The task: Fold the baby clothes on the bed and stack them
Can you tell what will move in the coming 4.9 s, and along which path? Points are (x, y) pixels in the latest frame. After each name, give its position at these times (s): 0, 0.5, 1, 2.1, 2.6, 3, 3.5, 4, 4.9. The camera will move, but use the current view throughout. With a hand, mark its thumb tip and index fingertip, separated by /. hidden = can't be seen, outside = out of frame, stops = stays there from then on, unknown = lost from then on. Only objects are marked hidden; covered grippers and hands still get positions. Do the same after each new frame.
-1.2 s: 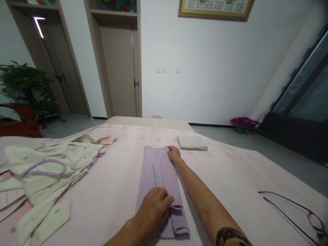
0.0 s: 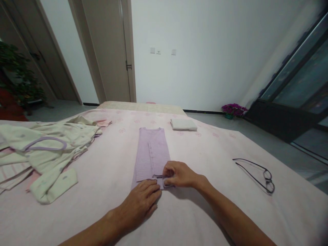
left hand: (155, 203)/(164, 193) (156, 210)/(166, 198) (158, 198)/(163, 198) (161, 185)/(159, 189) (161, 190)/(162, 190) (146, 170)/(150, 167) (153, 174)/(157, 163) (133, 173)/(140, 170) (134, 179)/(138, 177)
right hand: (167, 180)/(165, 176) (164, 180)/(164, 181) (173, 181)/(169, 179) (175, 187)/(169, 180) (174, 179)/(166, 173) (167, 181)/(160, 176) (161, 184)/(157, 179) (177, 170)/(169, 165) (170, 178)/(165, 174)

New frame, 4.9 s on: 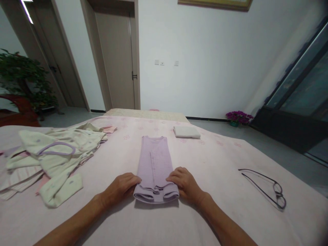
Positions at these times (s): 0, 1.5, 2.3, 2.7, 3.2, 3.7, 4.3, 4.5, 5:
lilac ribbed baby shirt: (155, 165) (153, 165) (154, 159) (154, 156) (154, 163) (152, 156) (152, 158) (152, 158) (156, 150)
left hand: (137, 187)/(141, 185) (130, 180)/(139, 169) (137, 160)/(138, 164) (136, 159)/(137, 163) (138, 172)/(142, 167) (138, 154)/(137, 160) (139, 153)/(136, 152) (142, 154)/(139, 154) (140, 154)/(141, 149)
right hand: (172, 187)/(167, 183) (176, 171)/(168, 165) (171, 171)/(164, 158) (170, 165)/(165, 156) (169, 170)/(164, 162) (167, 157)/(166, 159) (165, 156)/(169, 152) (165, 156)/(167, 153) (173, 155)/(171, 149)

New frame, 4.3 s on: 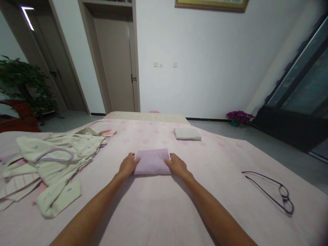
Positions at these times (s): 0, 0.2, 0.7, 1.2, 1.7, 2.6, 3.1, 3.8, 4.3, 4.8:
lilac ribbed baby shirt: (152, 162) (153, 162) (157, 154) (159, 164) (156, 163) (173, 157) (178, 142) (190, 129) (187, 130) (188, 131)
left hand: (139, 158)/(135, 156) (142, 158)/(139, 159) (140, 159)/(141, 154) (145, 164)/(149, 160) (149, 177)/(153, 173) (136, 166)/(137, 160) (138, 167)/(141, 163) stops
right hand: (166, 159)/(170, 155) (165, 160)/(168, 156) (174, 158)/(172, 152) (175, 159)/(169, 156) (157, 182)/(156, 165) (180, 155)/(178, 153) (183, 142)/(183, 138) (188, 131)/(191, 130) (185, 133)/(189, 132) (189, 136)/(194, 135)

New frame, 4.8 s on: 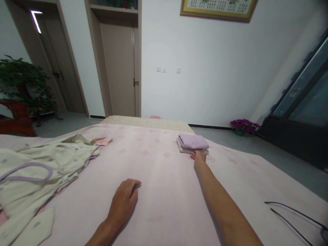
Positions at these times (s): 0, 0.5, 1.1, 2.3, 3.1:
cream patterned baby shirt with purple collar: (27, 187) (27, 187) (27, 187) (119, 202) (122, 191)
left hand: (134, 190)/(139, 186) (132, 190)/(138, 187) (70, 178)/(69, 167) (122, 226)/(131, 200) (119, 187)/(122, 188)
right hand: (194, 149)/(200, 148) (179, 168)/(177, 163) (173, 183)/(172, 173) (175, 184)/(173, 176) (150, 231)/(149, 195)

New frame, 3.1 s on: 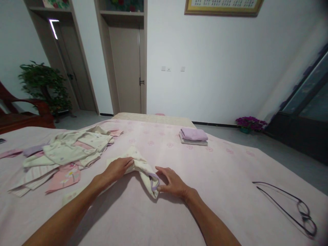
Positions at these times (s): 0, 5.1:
cream patterned baby shirt with purple collar: (134, 167) (143, 178)
right hand: (157, 189)/(156, 169) (172, 169)/(168, 164)

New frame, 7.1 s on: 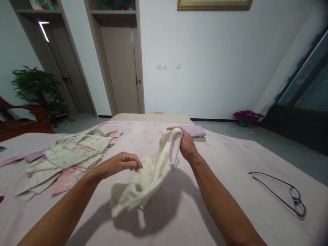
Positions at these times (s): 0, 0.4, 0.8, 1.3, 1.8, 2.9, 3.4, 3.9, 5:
cream patterned baby shirt with purple collar: (150, 174) (153, 186) (145, 181) (154, 159) (158, 176) (165, 175) stops
left hand: (138, 166)/(140, 169) (151, 158)/(153, 155) (141, 148)/(144, 145) (108, 143)/(113, 139) (124, 140)/(123, 136) (156, 155)/(154, 149) stops
right hand: (174, 132)/(170, 131) (159, 144)/(155, 142) (159, 184)/(157, 173) (195, 135)/(190, 137) (188, 124)/(188, 129) (194, 163)/(197, 163) (208, 151)/(207, 152) (214, 151)/(214, 150) (218, 156)/(222, 156)

